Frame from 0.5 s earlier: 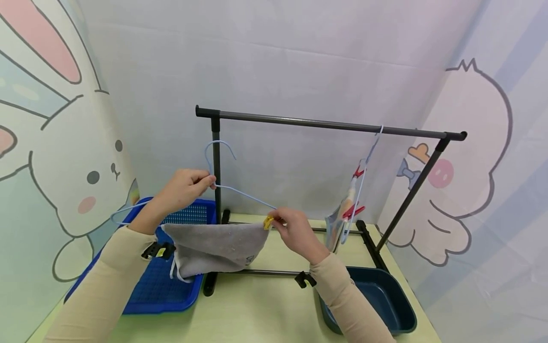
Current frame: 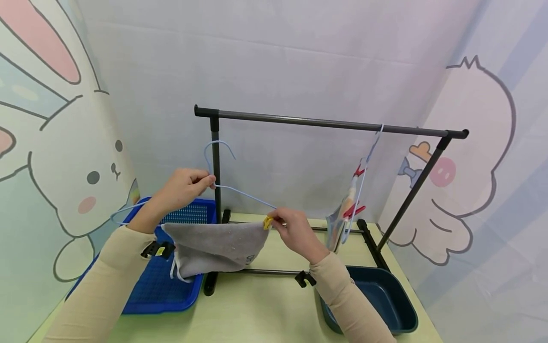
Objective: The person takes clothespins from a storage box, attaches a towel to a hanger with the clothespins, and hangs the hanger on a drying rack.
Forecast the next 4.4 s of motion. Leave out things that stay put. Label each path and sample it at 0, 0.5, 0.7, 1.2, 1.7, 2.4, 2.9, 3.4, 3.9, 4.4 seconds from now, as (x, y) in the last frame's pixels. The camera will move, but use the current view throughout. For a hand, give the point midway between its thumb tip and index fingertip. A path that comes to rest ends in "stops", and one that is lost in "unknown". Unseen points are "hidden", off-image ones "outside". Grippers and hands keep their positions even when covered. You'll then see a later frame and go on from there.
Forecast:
light blue wire hanger: (215, 186) (214, 185) (214, 185) (212, 181) (212, 180) (213, 177) (216, 172) (221, 170) (226, 166) (233, 164)
gray towel: (216, 246) (215, 246) (215, 245) (216, 245) (216, 244) (218, 242) (220, 239) (225, 237) (232, 235) (244, 232)
yellow clothespin: (268, 222) (268, 220) (268, 217) (271, 212) (270, 210) (273, 207) (276, 205) (281, 201) (288, 198) (298, 193)
left hand: (210, 186) (208, 187) (208, 185) (208, 181) (208, 180) (210, 177) (211, 172) (219, 168) (224, 166) (232, 165)
right hand: (268, 223) (267, 220) (268, 216) (274, 216) (282, 239) (303, 280) (338, 285) (356, 296) (355, 304) (353, 304)

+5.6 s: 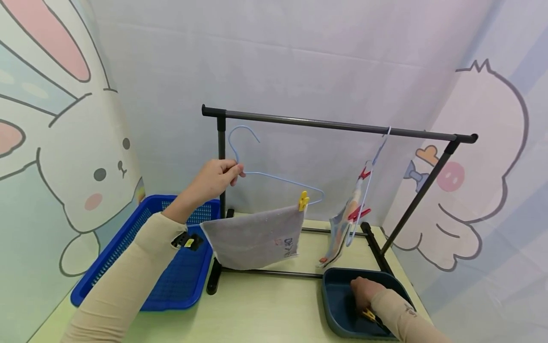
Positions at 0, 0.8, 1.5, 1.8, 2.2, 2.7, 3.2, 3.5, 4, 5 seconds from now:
yellow clothespin: (368, 313) (354, 300) (341, 287) (336, 289) (326, 290) (314, 289) (302, 287) (295, 283) (288, 278) (273, 271)
left hand: (239, 176) (244, 177) (244, 177) (245, 177) (245, 177) (246, 178) (245, 182) stops
right hand: (362, 314) (354, 298) (340, 298) (335, 299) (324, 301) (309, 296) (296, 293) (291, 291) (283, 286) (269, 279)

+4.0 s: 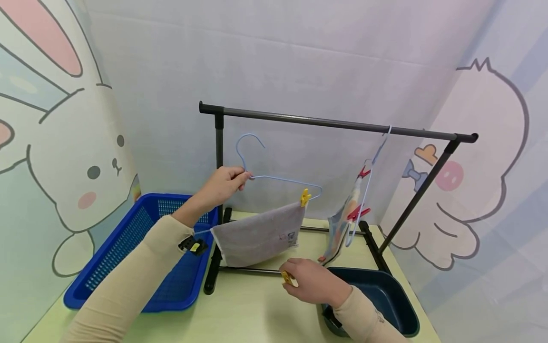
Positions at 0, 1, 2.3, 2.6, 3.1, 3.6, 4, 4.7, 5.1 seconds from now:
gray towel: (259, 237) (259, 237) (257, 234) (258, 232) (259, 227) (269, 224) (273, 224) (277, 223) (279, 225)
yellow clothespin: (287, 278) (272, 271) (251, 257) (248, 254) (244, 247) (243, 242) (241, 240) (240, 237) (237, 235)
right hand: (282, 286) (268, 279) (249, 265) (245, 259) (242, 252) (241, 248) (240, 246) (239, 243) (238, 240)

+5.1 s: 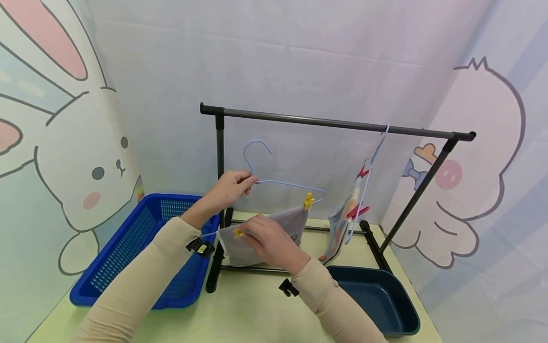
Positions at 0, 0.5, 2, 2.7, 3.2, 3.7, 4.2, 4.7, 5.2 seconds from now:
gray towel: (279, 223) (280, 223) (279, 225) (278, 224) (278, 224) (278, 225) (257, 245) stops
yellow clothespin: (238, 232) (235, 230) (230, 229) (228, 230) (228, 229) (229, 228) (226, 228) (222, 229) (221, 230)
right hand: (238, 238) (235, 234) (227, 231) (225, 232) (225, 232) (228, 231) (246, 224) (268, 198) (268, 190)

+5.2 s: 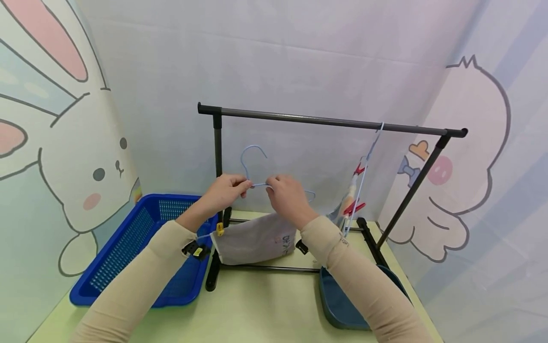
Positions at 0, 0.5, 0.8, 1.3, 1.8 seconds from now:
light blue wire hanger: (251, 185) (251, 182) (253, 173) (258, 160) (266, 145)
gray towel: (255, 239) (254, 236) (254, 231) (256, 220) (263, 209)
yellow clothespin: (220, 229) (219, 224) (221, 215) (225, 201) (233, 189)
left hand: (248, 190) (249, 186) (247, 180) (248, 168) (252, 155)
right hand: (266, 188) (269, 187) (272, 177) (279, 164) (286, 150)

